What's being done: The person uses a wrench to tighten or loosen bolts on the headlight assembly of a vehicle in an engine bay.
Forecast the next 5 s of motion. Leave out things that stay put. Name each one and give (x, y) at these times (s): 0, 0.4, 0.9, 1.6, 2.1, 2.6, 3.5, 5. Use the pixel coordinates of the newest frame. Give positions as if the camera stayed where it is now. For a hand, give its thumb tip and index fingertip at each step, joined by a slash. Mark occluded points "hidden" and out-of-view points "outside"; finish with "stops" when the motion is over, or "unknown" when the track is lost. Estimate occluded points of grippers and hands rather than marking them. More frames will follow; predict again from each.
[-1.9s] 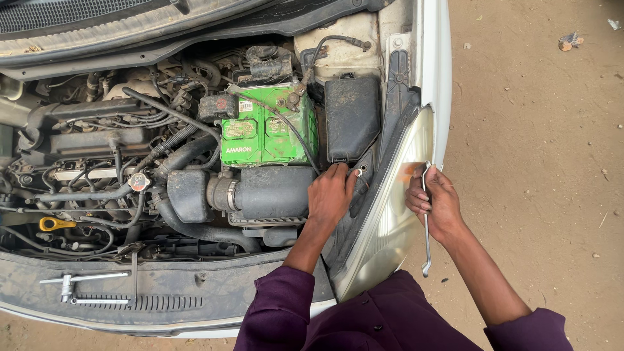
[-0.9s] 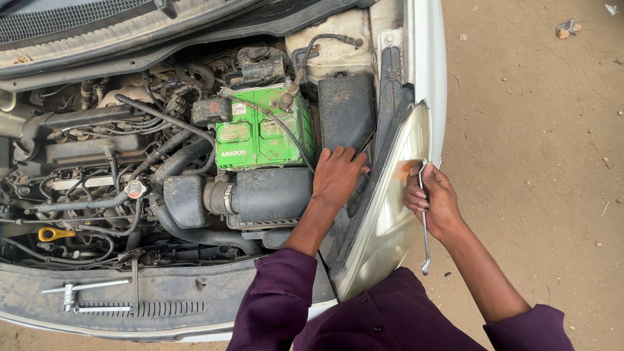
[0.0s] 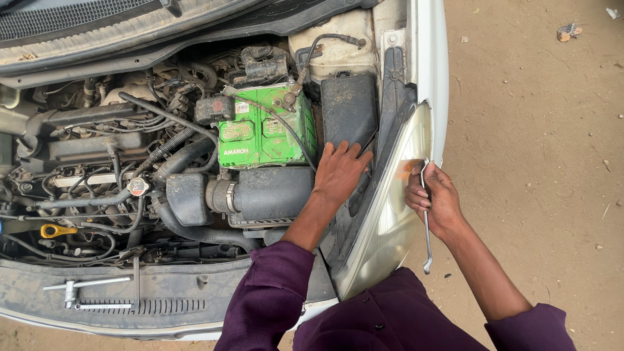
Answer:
silver ring wrench: (426, 216) (426, 218) (427, 218) (429, 218) (428, 219) (429, 218) (427, 217) (354, 199)
left hand: (364, 168)/(365, 158) (356, 166)/(365, 161) (359, 166)/(358, 167) (363, 167)/(360, 166) (369, 166)/(360, 167) (363, 168)/(363, 161) (362, 172)/(355, 168) (344, 222)/(351, 235)
right hand: (434, 161)/(413, 176) (433, 162)/(414, 176) (434, 162)/(415, 175) (435, 163)/(416, 178) (434, 164)/(414, 178) (434, 162)/(416, 176) (436, 160)/(417, 173) (406, 175)/(395, 179)

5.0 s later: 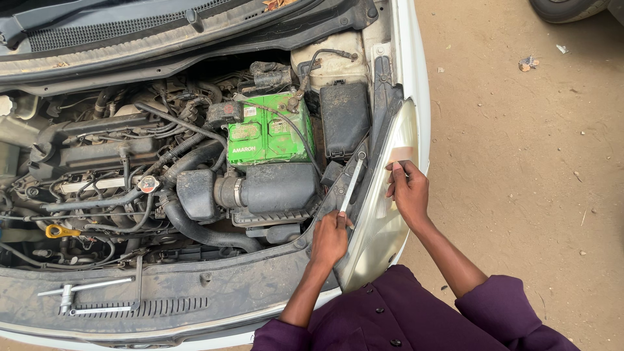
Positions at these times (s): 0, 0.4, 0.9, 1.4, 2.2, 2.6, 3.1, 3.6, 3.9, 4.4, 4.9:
silver ring wrench: (350, 191) (357, 191) (355, 192) (328, 177) (347, 121) (327, 134) (329, 135) (328, 143) (316, 146) (342, 191) (345, 191)
left hand: (341, 212)/(348, 226) (354, 217)/(350, 216) (352, 217)/(351, 217) (307, 188)/(302, 193) (342, 91)/(337, 90) (310, 113)/(303, 111) (313, 123)/(303, 115) (311, 140)/(313, 139) (303, 148)/(301, 146) (344, 203)/(340, 215) (341, 198)/(341, 210)

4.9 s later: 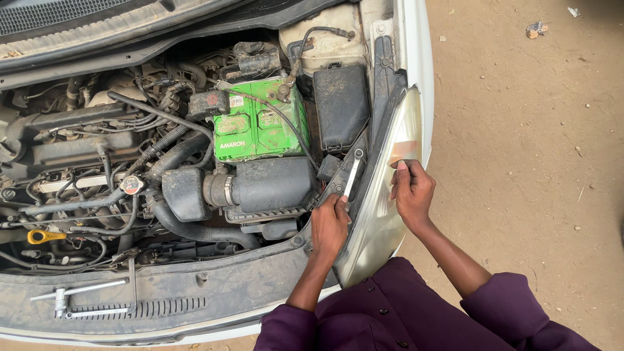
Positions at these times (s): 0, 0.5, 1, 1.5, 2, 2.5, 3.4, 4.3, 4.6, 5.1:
silver ring wrench: (348, 187) (345, 183) (321, 169) (351, 116) (340, 116) (341, 115) (336, 117) (342, 121) (345, 109) (347, 187)
left hand: (344, 195)/(344, 207) (339, 193)/(337, 200) (309, 181)/(299, 182) (345, 92)/(349, 85) (328, 100)/(328, 98) (333, 114)/(330, 96) (333, 111)/(325, 97) (333, 105)/(327, 107) (321, 102)/(308, 107) (338, 200)/(334, 212)

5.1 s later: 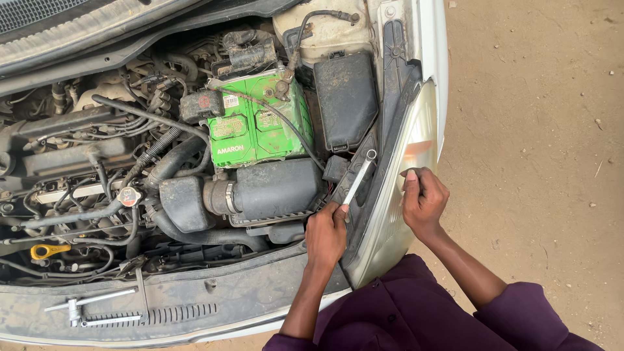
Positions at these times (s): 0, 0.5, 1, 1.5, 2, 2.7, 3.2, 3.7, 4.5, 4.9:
silver ring wrench: (353, 190) (349, 188) (328, 161) (363, 115) (353, 116) (333, 176) (339, 181) (335, 176) (341, 179) (345, 182)
left hand: (343, 206)/(340, 217) (342, 205)/(337, 215) (312, 166)/(297, 166) (358, 96)/(366, 79) (350, 102)/(347, 90) (313, 186)/(297, 191) (324, 195)/(311, 202) (323, 190)/(308, 197) (327, 192)/(312, 204) (334, 198)/(319, 211)

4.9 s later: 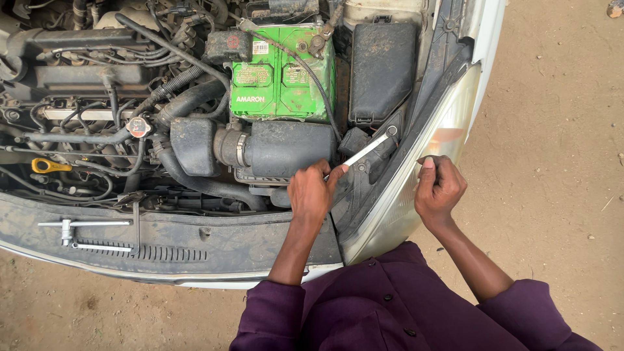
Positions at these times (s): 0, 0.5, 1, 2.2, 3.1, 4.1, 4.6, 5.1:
silver ring wrench: (359, 155) (369, 93) (396, 92) (350, 158) (365, 100) (395, 92) (375, 81) (346, 153)
small headlight mounting bolt: (392, 131) (389, 131) (387, 132) (386, 133) (390, 137) (388, 135) (390, 124) (388, 143)
left hand: (345, 169)/(327, 180) (361, 77)/(359, 53) (404, 66)/(406, 53) (337, 169)/(324, 174) (355, 87)/(351, 72) (399, 76)/(399, 68) (372, 61)/(368, 45) (329, 149)/(316, 144)
right hand: (428, 158)/(420, 164) (425, 161)/(418, 166) (421, 161)/(416, 166) (420, 163)/(415, 168) stops

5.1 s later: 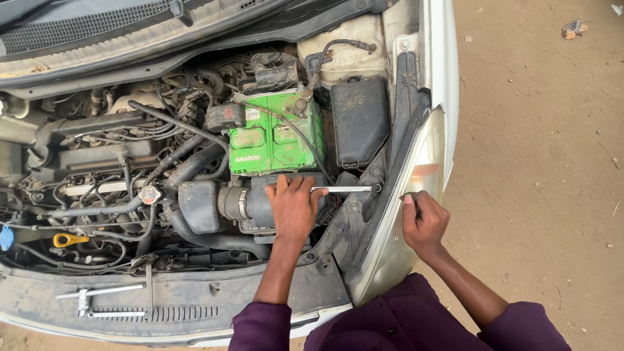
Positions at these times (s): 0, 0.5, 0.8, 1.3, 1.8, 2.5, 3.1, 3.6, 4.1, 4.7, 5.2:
silver ring wrench: (339, 189) (344, 191) (345, 192) (347, 195) (342, 184) (380, 135) (364, 133) (365, 134) (346, 140) (346, 185) (342, 191)
left hand: (323, 188)/(311, 185) (324, 199)/(314, 202) (326, 200)/(318, 208) (332, 204)/(321, 217) (324, 189)/(309, 199) (387, 112)/(378, 108) (365, 122)/(359, 113) (365, 121)/(359, 111) (330, 127)/(316, 126) (328, 192)/(319, 198) (326, 199)/(316, 207)

